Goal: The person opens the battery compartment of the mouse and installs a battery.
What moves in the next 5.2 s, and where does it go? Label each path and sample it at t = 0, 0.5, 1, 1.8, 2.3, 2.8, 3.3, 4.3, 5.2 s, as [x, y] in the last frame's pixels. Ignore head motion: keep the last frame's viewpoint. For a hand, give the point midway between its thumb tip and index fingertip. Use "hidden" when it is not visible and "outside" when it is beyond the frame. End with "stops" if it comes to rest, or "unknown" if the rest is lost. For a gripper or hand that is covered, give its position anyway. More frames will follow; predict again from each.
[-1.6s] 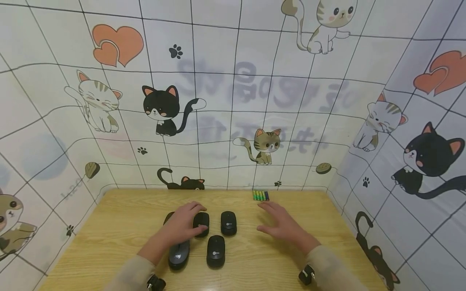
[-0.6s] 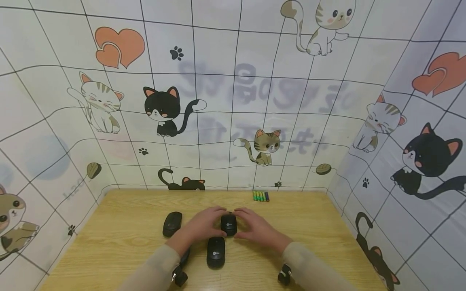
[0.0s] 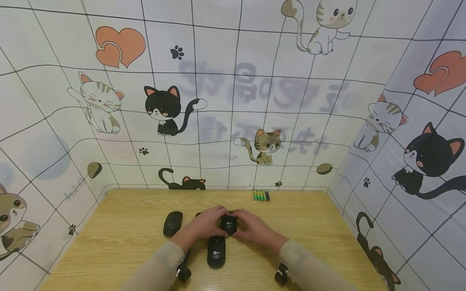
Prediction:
black wireless mouse: [229, 224] [230, 221] [232, 214] [232, 212] [233, 211] [234, 212] [232, 216] [233, 221] [234, 224]
left hand: [232, 227] [234, 222] [234, 214] [235, 214] [236, 213] [235, 213] [235, 212] [235, 213] [237, 215]
right hand: [233, 226] [236, 222] [236, 215] stops

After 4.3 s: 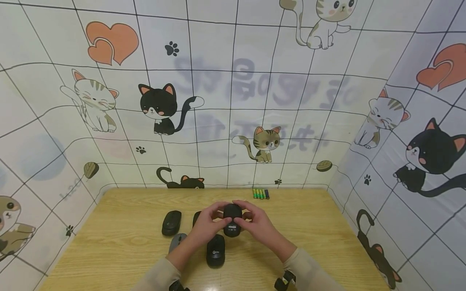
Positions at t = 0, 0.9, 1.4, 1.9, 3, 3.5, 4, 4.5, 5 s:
black battery cover: [232, 210] [233, 213] [232, 213] [233, 213] [243, 198] [261, 197] [273, 198] [277, 201] [277, 203]
right hand: [236, 211] [235, 215] [235, 214] [235, 214] [246, 198] [265, 197] [277, 198] [282, 201] [281, 203]

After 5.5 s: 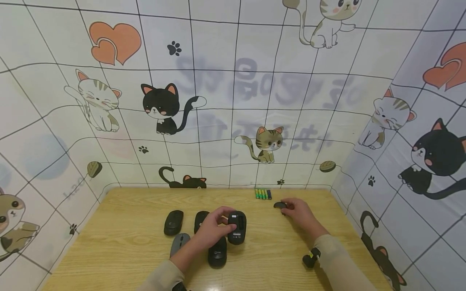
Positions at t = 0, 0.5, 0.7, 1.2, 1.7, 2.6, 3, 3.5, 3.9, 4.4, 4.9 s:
dark blue battery: [269, 194] [269, 194] [269, 194] [269, 194] [269, 193] [274, 193] [273, 191] [258, 197] [249, 204] [244, 211] [242, 216]
right hand: [284, 206] [284, 204] [281, 199] [274, 191] [272, 193] [276, 192] [276, 188] [263, 194] [254, 200] [248, 206] [246, 211]

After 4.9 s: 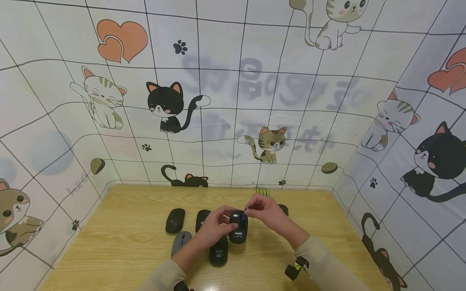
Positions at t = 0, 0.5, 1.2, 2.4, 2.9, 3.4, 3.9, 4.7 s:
black wireless mouse: [238, 226] [239, 227] [239, 222] [241, 223] [243, 221] [246, 220] [257, 215] [267, 210]
dark blue battery: [245, 215] [243, 218] [243, 218] [245, 219] [247, 216] [250, 215] [261, 211] [271, 206]
left hand: [241, 218] [241, 218] [241, 214] [243, 214] [244, 211] [248, 211] [257, 215] [269, 210]
right hand: [248, 211] [245, 213] [244, 214] [246, 211] [247, 220] [249, 220] [260, 216] [270, 211]

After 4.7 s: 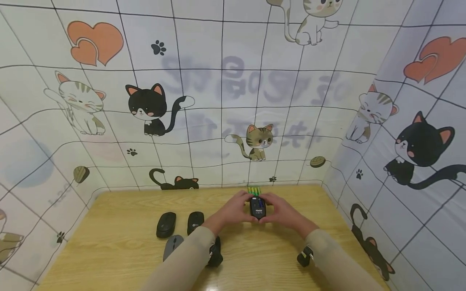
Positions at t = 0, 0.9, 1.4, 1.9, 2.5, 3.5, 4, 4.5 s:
left hand: [259, 208] [263, 209] [263, 210] [263, 211] [257, 208] [233, 221] [224, 233] [216, 242]
right hand: [260, 208] [263, 210] [264, 211] [264, 210] [262, 209] [239, 227] [231, 234] [223, 240]

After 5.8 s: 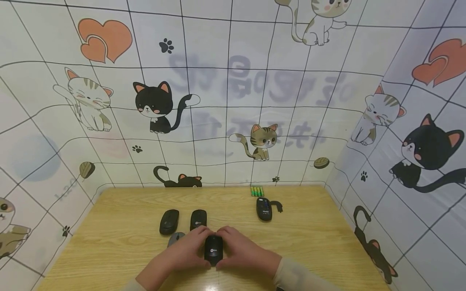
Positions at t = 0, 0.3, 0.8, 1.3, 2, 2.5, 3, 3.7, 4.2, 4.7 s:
black wireless mouse: [213, 249] [213, 249] [215, 245] [218, 232] [222, 224] [225, 223] [227, 222] [227, 228] [227, 233] [227, 234]
left hand: [217, 252] [216, 253] [217, 247] [221, 234] [224, 227] [226, 224] [228, 223] [229, 221] [229, 225] [229, 225]
right hand: [217, 251] [217, 252] [219, 247] [223, 234] [228, 226] [228, 223] [230, 222] [230, 221] [229, 225] [229, 225]

